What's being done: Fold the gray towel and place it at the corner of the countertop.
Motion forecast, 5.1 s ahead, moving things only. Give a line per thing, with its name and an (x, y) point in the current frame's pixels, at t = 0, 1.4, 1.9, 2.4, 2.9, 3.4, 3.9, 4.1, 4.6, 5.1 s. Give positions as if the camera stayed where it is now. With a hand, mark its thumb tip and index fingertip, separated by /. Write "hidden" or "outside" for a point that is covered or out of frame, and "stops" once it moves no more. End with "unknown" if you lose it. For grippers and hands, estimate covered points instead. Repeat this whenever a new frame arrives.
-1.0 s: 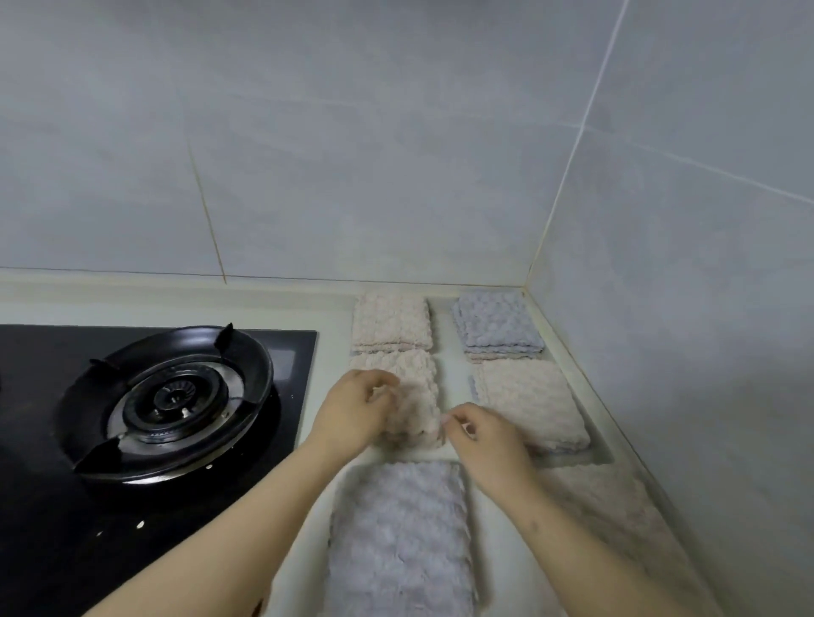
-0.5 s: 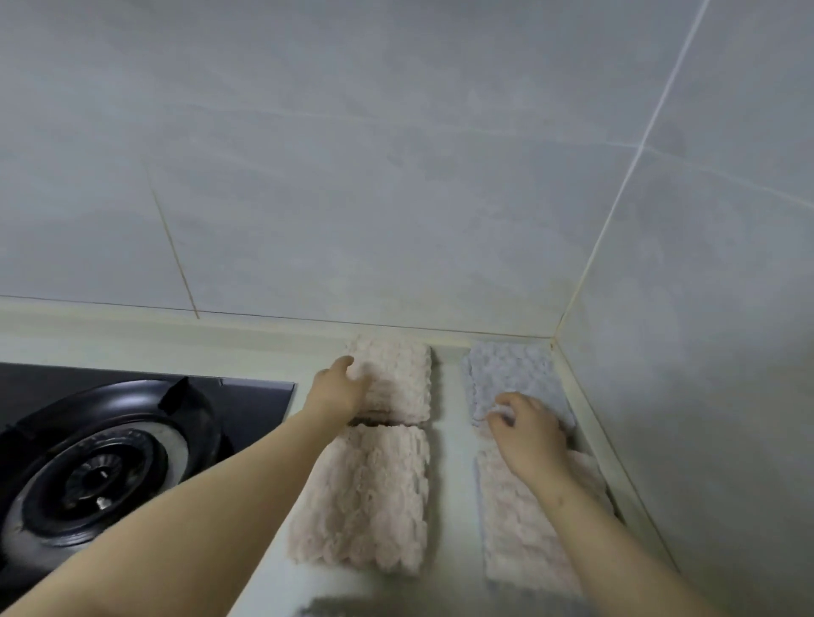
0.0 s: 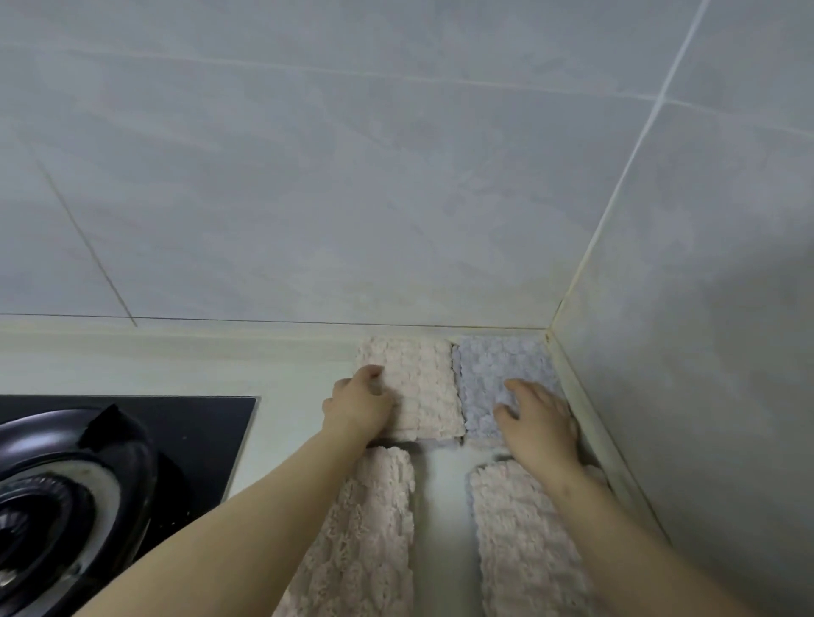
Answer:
folded gray towel: outside outside outside outside outside outside outside outside (404, 607) outside
folded pink textured towel: (356, 541) (419, 532) (409, 517) stops
left hand: (384, 391)/(377, 366) (403, 546)/(373, 475) (356, 581)/(311, 499) outside outside outside outside outside outside outside/(478, 541)
right hand: (501, 402)/(506, 377) (545, 555)/(542, 498) (552, 607)/(547, 538) outside outside outside outside outside outside outside/(532, 540)

